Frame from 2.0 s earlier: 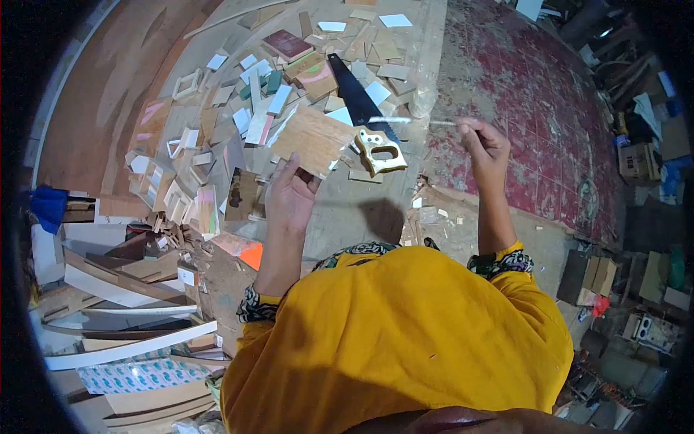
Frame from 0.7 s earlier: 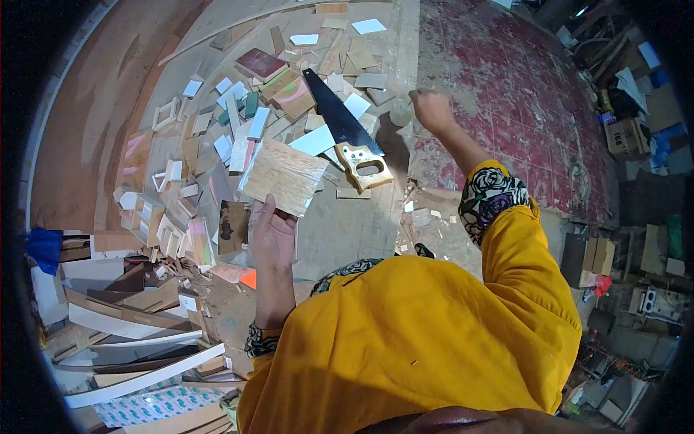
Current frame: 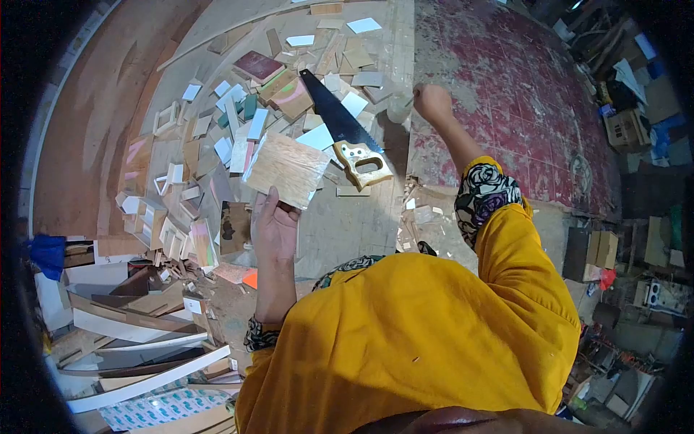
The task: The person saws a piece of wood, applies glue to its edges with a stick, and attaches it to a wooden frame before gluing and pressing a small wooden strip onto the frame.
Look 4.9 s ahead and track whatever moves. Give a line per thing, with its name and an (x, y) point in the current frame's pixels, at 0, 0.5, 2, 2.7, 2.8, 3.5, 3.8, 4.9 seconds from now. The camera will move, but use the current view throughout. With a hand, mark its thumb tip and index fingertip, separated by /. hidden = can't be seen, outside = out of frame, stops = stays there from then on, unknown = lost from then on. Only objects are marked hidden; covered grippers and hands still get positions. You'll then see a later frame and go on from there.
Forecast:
square plywood panel with one white face: (286, 169) (279, 165) (271, 162) (272, 166) (272, 166) (277, 172) (275, 164) (274, 163)
thin glue-coated stick: (410, 102) (426, 90) (344, 182) (410, 102) (406, 103) (408, 92) (398, 103) (350, 162)
right hand: (418, 96)/(417, 94) (450, 87)/(448, 86) (393, 186)/(388, 179) (422, 88)/(420, 86) (414, 93)/(412, 91) (432, 92)/(431, 87) (405, 148)/(398, 144) (396, 164)/(387, 161)

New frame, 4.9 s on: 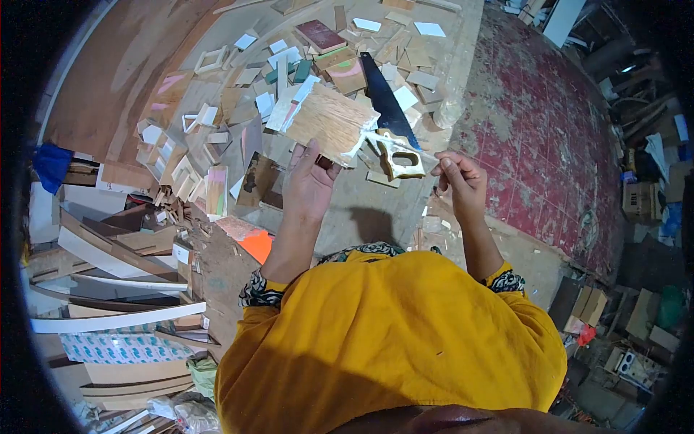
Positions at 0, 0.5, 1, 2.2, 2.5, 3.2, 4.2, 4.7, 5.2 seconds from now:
square plywood panel with one white face: (331, 125) (335, 126) (324, 133) (327, 131) (329, 129) (328, 133) (318, 142) stops
thin glue-coated stick: (403, 146) (456, 116) (457, 113) (430, 124) (383, 165) (405, 143) (448, 114) (463, 104) (453, 108)
left hand: (312, 143)/(314, 127) (317, 144)/(318, 129) (307, 151)/(309, 135) (310, 148)/(312, 133) (310, 149)/(312, 134) (307, 153)/(311, 138) (299, 157)/(304, 142) (300, 158)/(305, 143) (305, 159)/(305, 144)
right hand: (446, 161)/(438, 156) (483, 137)/(481, 132) (475, 104)/(475, 104) (466, 142)/(465, 133) (430, 165)/(422, 161) (447, 155)/(440, 150) (464, 105)/(462, 104) (474, 104)/(472, 101) (465, 109)/(464, 108)

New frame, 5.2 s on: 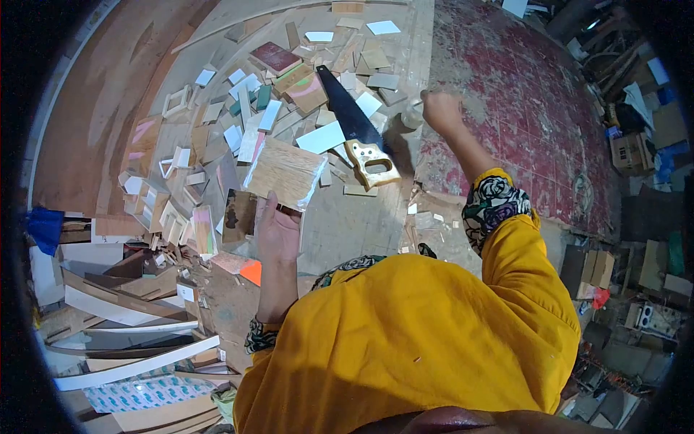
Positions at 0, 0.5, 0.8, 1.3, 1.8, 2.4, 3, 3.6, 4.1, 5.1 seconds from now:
thin glue-coated stick: (416, 105) (416, 104) (415, 106) (419, 102) (383, 133) (364, 149) (350, 174) (332, 199) (337, 190) (339, 190)
right hand: (429, 104)/(428, 103) (427, 99)/(424, 98) (426, 103)/(423, 101) (435, 95)/(433, 94) (430, 120)/(423, 123) (412, 158)/(403, 151) (400, 182)/(389, 181) (384, 220)/(372, 221) (385, 202)/(376, 202) (380, 197)/(374, 193)

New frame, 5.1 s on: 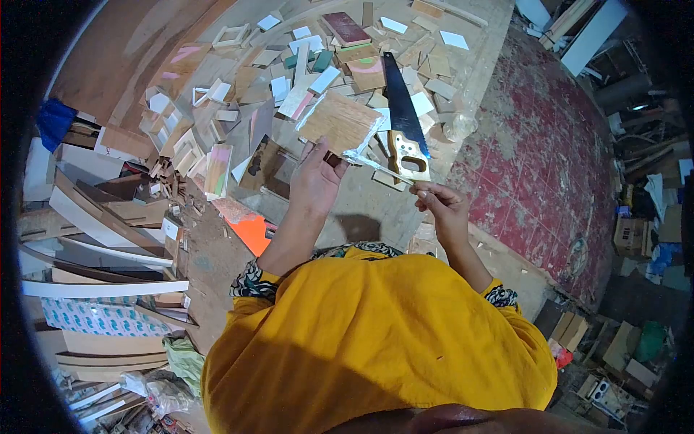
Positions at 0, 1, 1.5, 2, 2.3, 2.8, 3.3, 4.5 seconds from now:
square plywood panel with one white face: (339, 125) (340, 130) (343, 126) (341, 128) (345, 137) (344, 139) (355, 144) (363, 174)
thin glue-coated stick: (384, 170) (383, 176) (391, 171) (447, 154) (487, 133) (462, 117) hidden hidden
left hand: (322, 139)/(322, 129) (322, 142)/(325, 136) (326, 139)/(328, 129) (325, 141)/(326, 130) (322, 148)/(328, 138) (319, 152)/(327, 142) (328, 154)/(332, 148) (335, 174)/(349, 165)
right hand: (422, 191)/(417, 185) (418, 205)/(414, 196) (428, 198)/(423, 189) (470, 179)/(465, 175) (507, 147)/(508, 141) (473, 119)/(467, 104) (387, 185)/(364, 183) (397, 160)/(391, 137)

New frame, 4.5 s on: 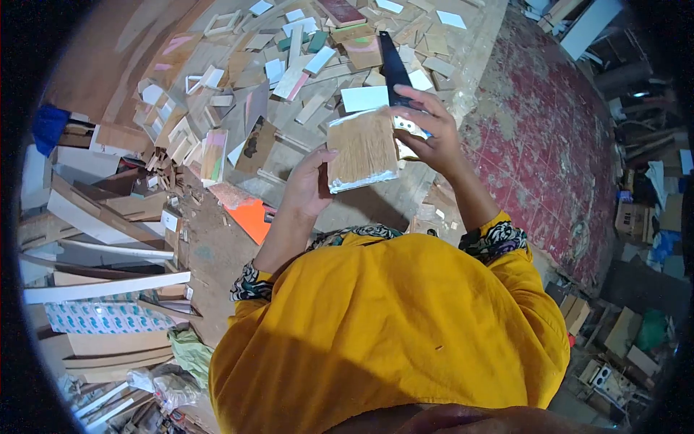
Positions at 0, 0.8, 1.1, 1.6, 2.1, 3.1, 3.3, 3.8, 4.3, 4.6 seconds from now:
square plywood panel with one white face: (362, 150) (307, 147) (286, 160) stops
left hand: (333, 150)/(347, 141) (305, 211)/(324, 210) (282, 202)/(287, 196) (257, 210)/(254, 203) (264, 207)/(258, 201) (280, 184)/(263, 177) (279, 182)/(262, 177) (277, 181)/(258, 177) stops
right hand: (397, 135)/(391, 110) (321, 136)/(323, 135) (303, 149)/(303, 146) (300, 148)/(303, 138) (292, 151)/(297, 141) (295, 147)/(296, 134) (301, 153)/(293, 134) (305, 156)/(295, 134) stops

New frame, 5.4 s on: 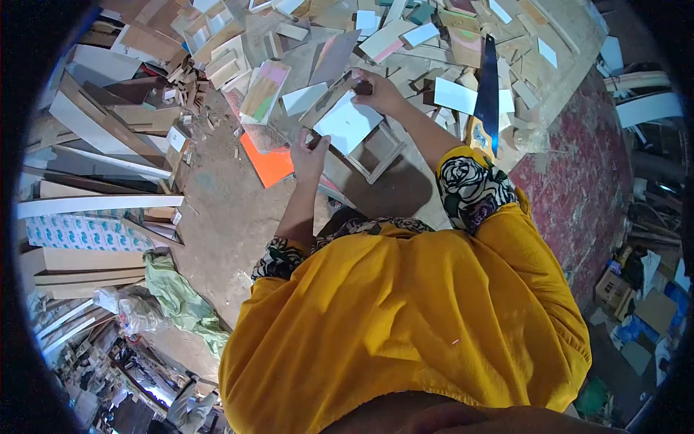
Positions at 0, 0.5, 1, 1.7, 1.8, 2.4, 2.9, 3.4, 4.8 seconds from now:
white rectangular panel: (455, 95) (455, 95) (455, 95) (455, 95) (455, 95) (455, 95) (455, 95) (455, 95) (427, 102)
left hand: (328, 138)/(318, 137) (333, 140)/(316, 128) (333, 142)/(317, 126) (321, 143)/(310, 129) (310, 147)/(299, 130) (306, 149)/(298, 126) (306, 152)/(302, 125) (307, 152)/(299, 126) (338, 164)/(343, 147)
right hand: (356, 101)/(354, 70) (364, 116)/(367, 84) (371, 113)/(377, 89) (428, 149)/(429, 125) (437, 175)/(439, 152) (450, 215)/(451, 209) (448, 225)/(456, 218) (436, 177)/(442, 166) (438, 104)/(451, 90)

